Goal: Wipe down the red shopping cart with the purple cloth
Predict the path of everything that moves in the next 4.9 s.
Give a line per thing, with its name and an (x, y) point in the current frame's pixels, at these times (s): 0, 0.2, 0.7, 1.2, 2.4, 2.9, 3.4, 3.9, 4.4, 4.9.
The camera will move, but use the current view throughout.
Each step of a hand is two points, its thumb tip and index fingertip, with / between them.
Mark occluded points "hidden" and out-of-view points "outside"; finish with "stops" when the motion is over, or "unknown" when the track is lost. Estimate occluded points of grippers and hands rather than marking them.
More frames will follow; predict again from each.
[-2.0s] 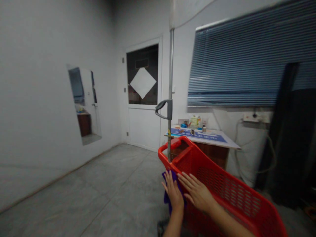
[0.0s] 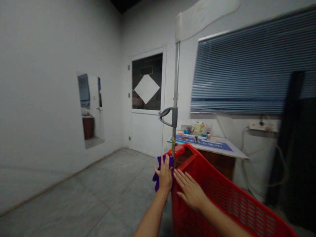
red shopping cart: (212, 196) (212, 195) (212, 193) (207, 191) (200, 190) (198, 191) (201, 194) (205, 198) (211, 199) (215, 195)
purple cloth: (162, 170) (162, 168) (162, 154) (163, 148) (166, 140) (167, 140) (166, 144) (165, 150) (163, 165) (166, 173)
left hand: (168, 167)/(168, 157) (168, 166)/(171, 155) (170, 157)/(177, 149) (171, 152)/(177, 146) (174, 147)/(179, 140) (175, 146)/(180, 139) (173, 149)/(180, 143) (170, 156)/(177, 151) (167, 169)/(171, 160) (172, 179)/(173, 167)

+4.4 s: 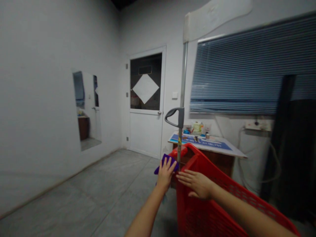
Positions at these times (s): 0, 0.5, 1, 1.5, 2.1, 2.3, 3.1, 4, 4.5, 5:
red shopping cart: (217, 197) (221, 194) (224, 194) (226, 194) (228, 205) (225, 205) (225, 207) stops
purple cloth: (167, 165) (171, 173) (172, 183) (176, 190) (178, 186) (180, 184) (185, 192) (182, 189) (190, 201) (198, 209)
left hand: (170, 169)/(175, 160) (176, 179)/(177, 168) (179, 182)/(179, 171) (183, 188)/(185, 176) (190, 188)/(191, 179) (192, 188)/(191, 177) (198, 192)/(196, 183) (195, 189)/(194, 181) (201, 197)/(201, 189) (210, 205)/(210, 196)
right hand: (187, 197)/(176, 178) (192, 204)/(181, 185) (203, 216)/(190, 193) (212, 224)/(198, 199) (211, 225)/(200, 199) (207, 224)/(199, 197) (210, 222)/(209, 199) (211, 221)/(210, 200) (210, 221)/(208, 200) (221, 231)/(221, 210)

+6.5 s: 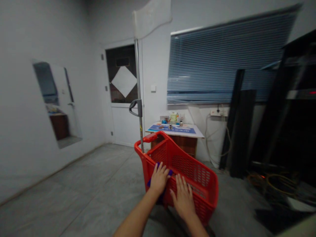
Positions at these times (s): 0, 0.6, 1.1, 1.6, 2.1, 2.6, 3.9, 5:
red shopping cart: (176, 174) (175, 173) (175, 174) (174, 172) (174, 171) (173, 172) (173, 172) (171, 171)
purple cloth: (159, 180) (162, 180) (159, 179) (164, 178) (168, 181) (168, 182) (173, 183) (173, 193)
left hand: (169, 175)/(170, 170) (172, 177)/(172, 172) (171, 177)/(171, 171) (177, 181)/(177, 175) (177, 181)/(178, 176) (179, 182)/(179, 177) (185, 187)/(185, 180) (181, 190)/(183, 184)
right hand: (172, 189)/(177, 177) (177, 193)/(181, 180) (177, 193)/(182, 180) (182, 196)/(186, 183) (181, 196)/(185, 182) (187, 200)/(193, 186) (194, 204)/(199, 191) (193, 211)/(197, 195)

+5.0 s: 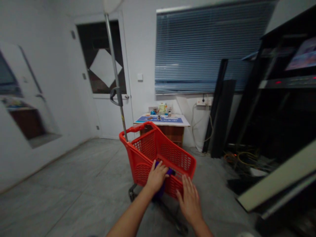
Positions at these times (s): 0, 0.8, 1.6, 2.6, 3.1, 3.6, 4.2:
red shopping cart: (158, 159) (153, 153) (153, 152) (149, 153) stops
purple cloth: (160, 178) (153, 173) (153, 172) (145, 178) (141, 177) (133, 178) (133, 177)
left hand: (167, 174)/(170, 169) (161, 168)/(163, 164) (161, 170)/(162, 166) (153, 173)/(155, 168) (147, 172)/(150, 168) (138, 171)/(143, 167) (139, 173)/(143, 168)
right hand: (177, 189)/(181, 176) (162, 181)/(166, 169) (166, 180)/(169, 169) (158, 181)/(161, 169) (161, 177)/(163, 169) (154, 178)/(157, 170) (152, 178)/(156, 166)

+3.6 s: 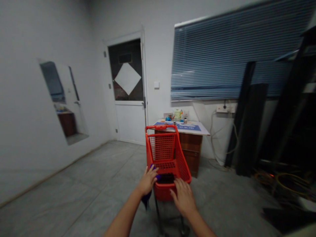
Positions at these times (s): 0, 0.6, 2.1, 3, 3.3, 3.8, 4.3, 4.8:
purple cloth: (149, 184) (150, 183) (150, 188) (151, 187) (151, 183) (153, 182) (155, 182) (156, 188)
left hand: (155, 178)/(159, 175) (156, 181)/(159, 176) (155, 179)/(157, 174) (158, 180)/(160, 175) (157, 179)/(159, 174) (160, 177)/(162, 172) (162, 178)/(164, 173) (161, 180)/(164, 174)
right hand: (172, 189)/(174, 180) (169, 188)/(173, 175) (167, 184)/(168, 173) (167, 185)/(170, 175) (169, 187)/(171, 175) (170, 187)/(172, 175) (168, 188)/(171, 175) (171, 180)/(171, 173)

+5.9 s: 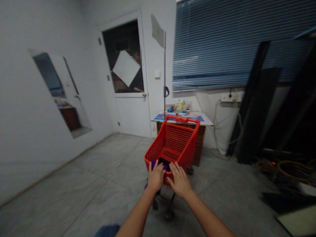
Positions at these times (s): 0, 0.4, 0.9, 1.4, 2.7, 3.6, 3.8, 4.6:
red shopping cart: (173, 150) (173, 150) (174, 150) (183, 152) (188, 155) (188, 154) stops
purple cloth: (156, 171) (156, 178) (151, 179) (156, 183) (161, 174) (159, 176) (160, 178) (159, 175)
left hand: (163, 170)/(165, 165) (161, 172)/(164, 167) (155, 170)/(159, 165) (160, 170)/(164, 165) (164, 170)/(167, 164) (161, 167)/(164, 163) (162, 167)/(164, 163) (162, 164)/(163, 160)
right hand: (167, 177)/(170, 165) (171, 169)/(172, 160) (167, 168)/(170, 161) (169, 170)/(172, 160) (170, 170)/(173, 160) (166, 168)/(170, 159) (168, 166)/(170, 159) (175, 164)/(176, 155)

